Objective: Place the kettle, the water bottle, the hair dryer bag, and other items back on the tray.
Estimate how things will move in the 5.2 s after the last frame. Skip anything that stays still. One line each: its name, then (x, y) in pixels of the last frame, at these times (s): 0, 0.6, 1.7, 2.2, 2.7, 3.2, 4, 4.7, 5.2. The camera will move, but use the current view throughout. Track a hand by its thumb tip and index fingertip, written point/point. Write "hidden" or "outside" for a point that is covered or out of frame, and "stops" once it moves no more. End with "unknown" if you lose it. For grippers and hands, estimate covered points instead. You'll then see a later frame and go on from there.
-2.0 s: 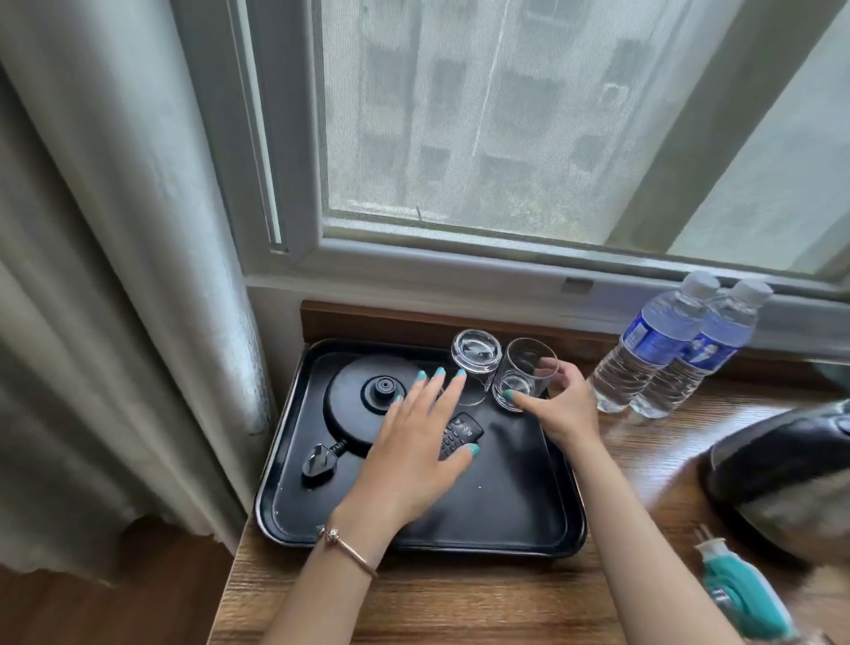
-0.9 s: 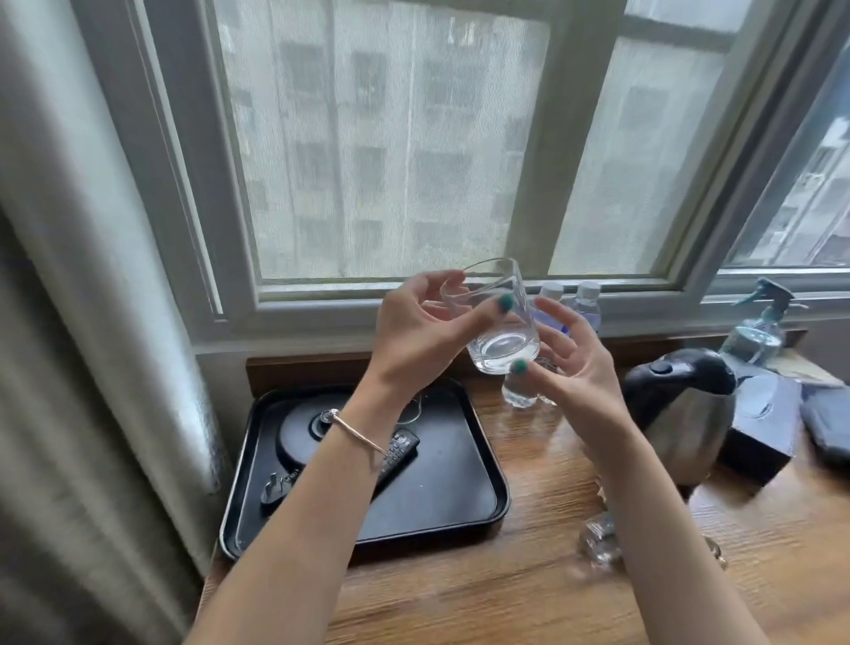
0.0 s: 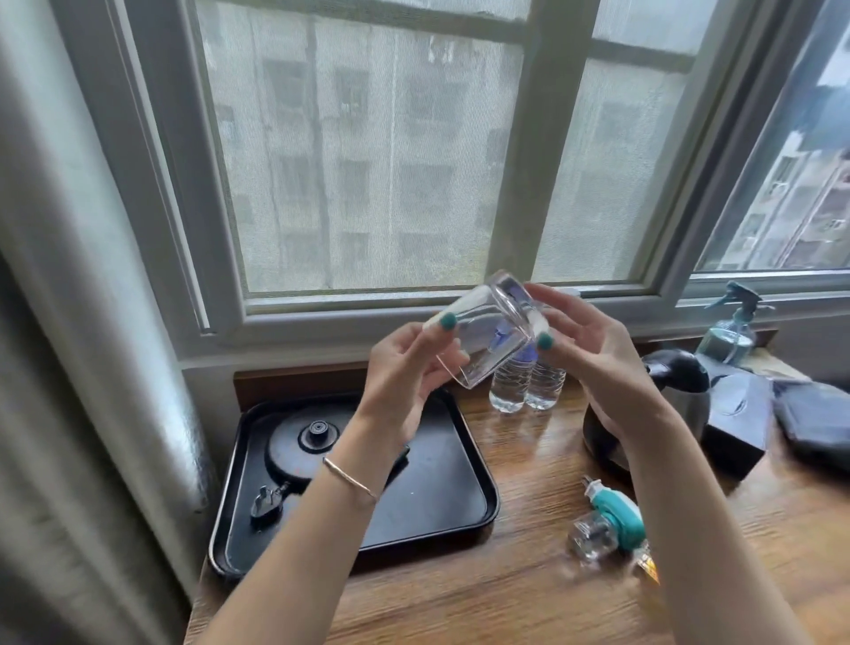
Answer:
clear drinking glass: (487, 330) (470, 385) (430, 395) stops
black remote control: (397, 465) hidden (367, 475) (389, 504) outside outside stops
left hand: (463, 331)/(458, 336) (467, 432)/(446, 375) (373, 495)/(351, 466) (398, 529)/(375, 505) outside/(426, 633) outside outside outside outside/(842, 426)
right hand: (535, 338)/(520, 290) (469, 396)/(484, 354) (440, 429)/(467, 382) (452, 531)/(464, 461) outside/(473, 604) outside outside outside outside

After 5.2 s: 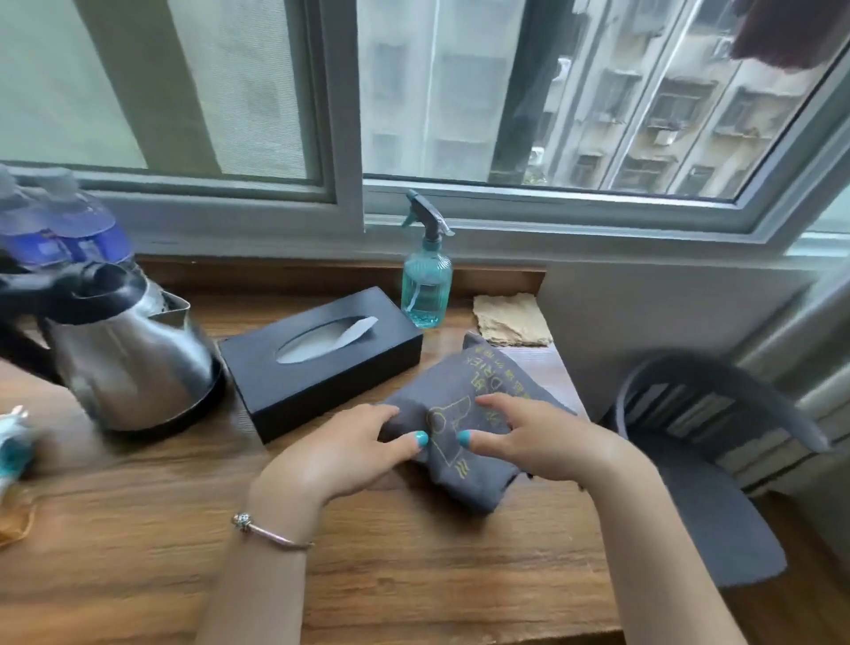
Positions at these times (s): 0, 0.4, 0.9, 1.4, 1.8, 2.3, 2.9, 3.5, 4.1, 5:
steel electric kettle: (126, 352) (126, 352) (129, 350) (130, 351) (58, 304) outside outside outside outside outside
left hand: (423, 433)/(403, 399) (246, 350)/(200, 294) (42, 338)/(13, 265) (64, 339)/(19, 272) outside outside outside outside outside outside
right hand: (458, 432)/(471, 392) (322, 381)/(330, 327) (60, 365)/(91, 243) (58, 372)/(92, 251) outside/(5, 195) outside outside outside outside outside

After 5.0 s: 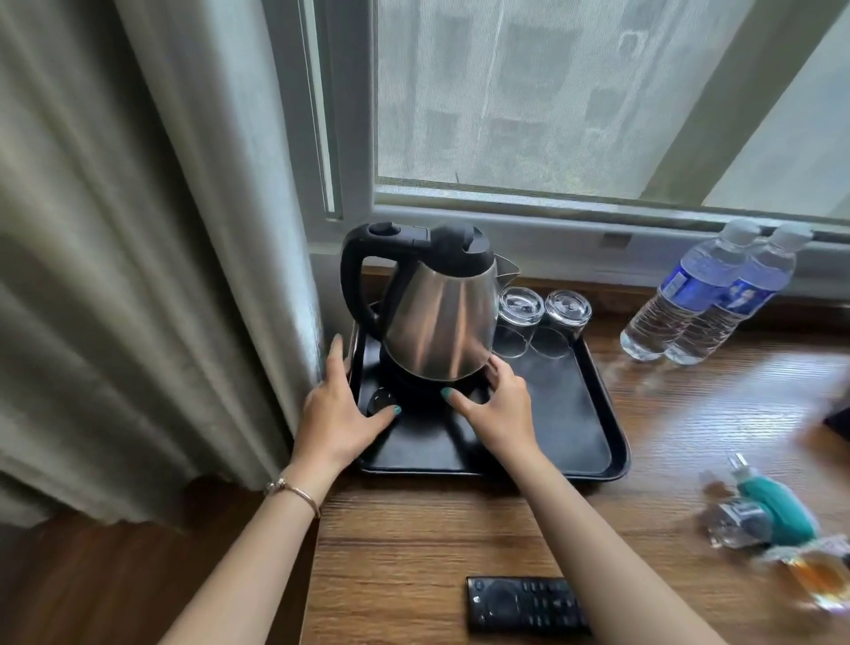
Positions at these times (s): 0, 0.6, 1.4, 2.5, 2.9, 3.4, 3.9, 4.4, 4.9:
left hand: (398, 408)/(337, 332) (428, 378)/(367, 287) (755, 621)/(681, 516) outside outside outside outside outside outside
right hand: (444, 395)/(483, 356) (436, 386)/(480, 337) outside/(780, 597) outside outside outside outside outside outside

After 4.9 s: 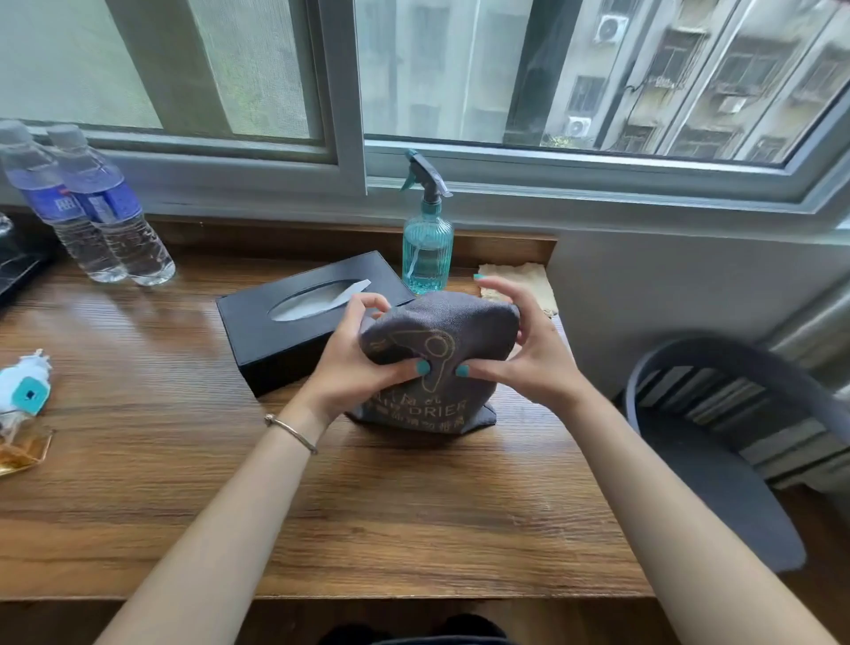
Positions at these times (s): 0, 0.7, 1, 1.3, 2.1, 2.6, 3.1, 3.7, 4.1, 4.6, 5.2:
gray hair dryer bag: (434, 362) (355, 365) (108, 362) outside outside outside outside outside stops
water bottle with blue label: (57, 206) (57, 206) (57, 206) (57, 206) (57, 206) (57, 206) (57, 206) (57, 206) (57, 206) (57, 206) outside
water bottle with blue label: (113, 207) (113, 207) (113, 207) (113, 207) (113, 207) (113, 207) (113, 207) (113, 207) (113, 207) (113, 207) (39, 186)
left hand: (428, 366)/(398, 312) (335, 373)/(331, 355) outside/(59, 325) outside outside outside outside outside outside (4, 170)/(6, 90) outside
right hand: (456, 371)/(469, 285) (383, 394)/(388, 334) (121, 397)/(179, 314) outside outside outside outside outside outside (27, 177)/(72, 102) outside

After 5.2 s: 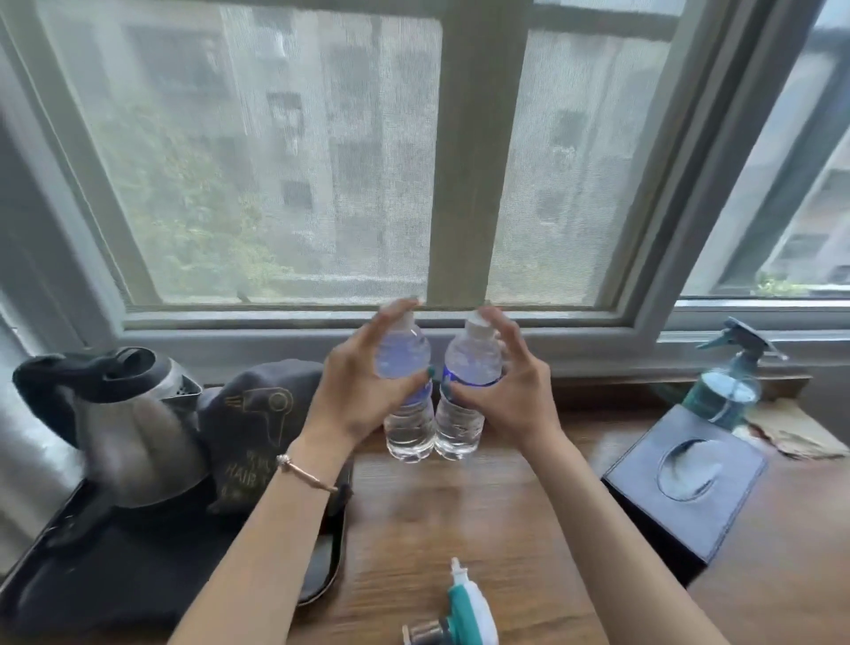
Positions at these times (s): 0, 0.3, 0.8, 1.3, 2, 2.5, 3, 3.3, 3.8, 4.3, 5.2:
water bottle with blue label: (406, 383) (268, 395) (187, 509) (189, 534) (165, 556) (160, 556) (180, 545) (178, 540) (186, 531) (186, 535) (183, 543)
water bottle with blue label: (466, 384) (353, 386) (279, 501) (275, 520) (262, 529) (240, 545) (260, 531) (260, 531) (256, 532) (263, 531) (254, 541)
left hand: (433, 377)/(419, 300) (315, 375)/(274, 269) (213, 498)/(187, 411) (226, 525)/(200, 434) (176, 481)/(191, 445) (163, 478)/(177, 443) (187, 476)/(198, 437) (195, 486)/(208, 431) (198, 493)/(186, 457) (201, 493)/(189, 466) (165, 503)/(178, 466)
right hand: (445, 387)/(477, 312) (312, 387)/(353, 262) (248, 508)/(267, 407) (235, 529)/(273, 425) (257, 462)/(238, 435) (221, 478)/(196, 462) (250, 463)/(255, 427) (249, 464)/(251, 428) (241, 462)/(246, 427) (251, 462)/(253, 426) (248, 466)/(239, 438)

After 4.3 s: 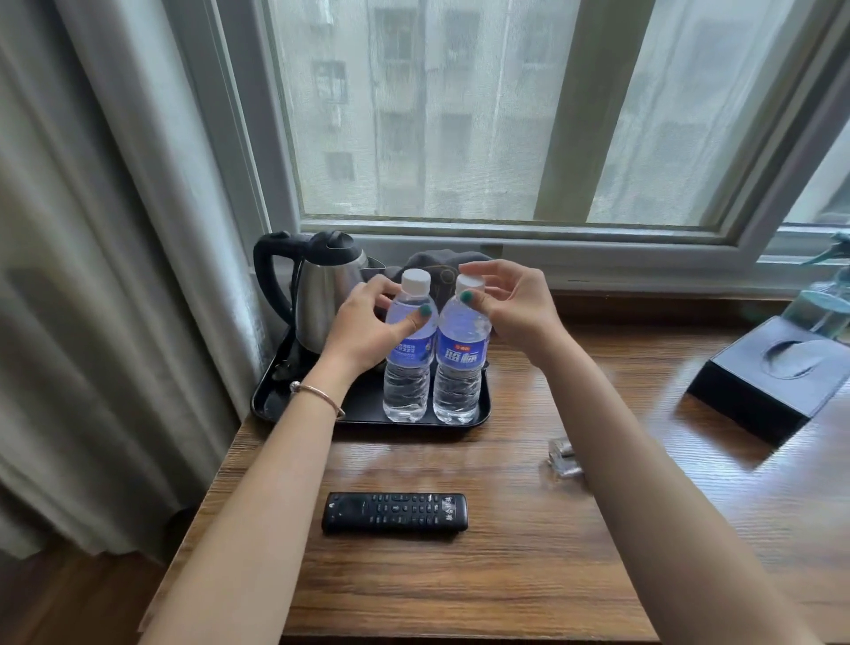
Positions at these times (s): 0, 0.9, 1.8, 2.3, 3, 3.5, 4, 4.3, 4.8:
teal plug-in mosquito repeller: (564, 457) (564, 457) (564, 457) (564, 457) (564, 457) (594, 449) (585, 456) (568, 462) (357, 428)
amber perfume bottle: (656, 477) (656, 477) (656, 477) (656, 477) (656, 477) (650, 489) (652, 487) (641, 487) (410, 466)
left hand: (431, 310)/(409, 300) (410, 312)/(405, 297) (432, 349)/(411, 275) (423, 350)/(412, 282) (529, 466)/(515, 425) (617, 487)/(600, 437) (611, 475)/(587, 428) (589, 482)/(566, 434) (318, 450)/(322, 394)
right hand: (462, 293)/(461, 268) (463, 294)/(463, 269) (456, 358)/(462, 271) (460, 357)/(467, 265) (638, 459)/(651, 409) (629, 524)/(668, 465) (627, 508)/(660, 478) (619, 508)/(653, 479) (388, 496)/(436, 467)

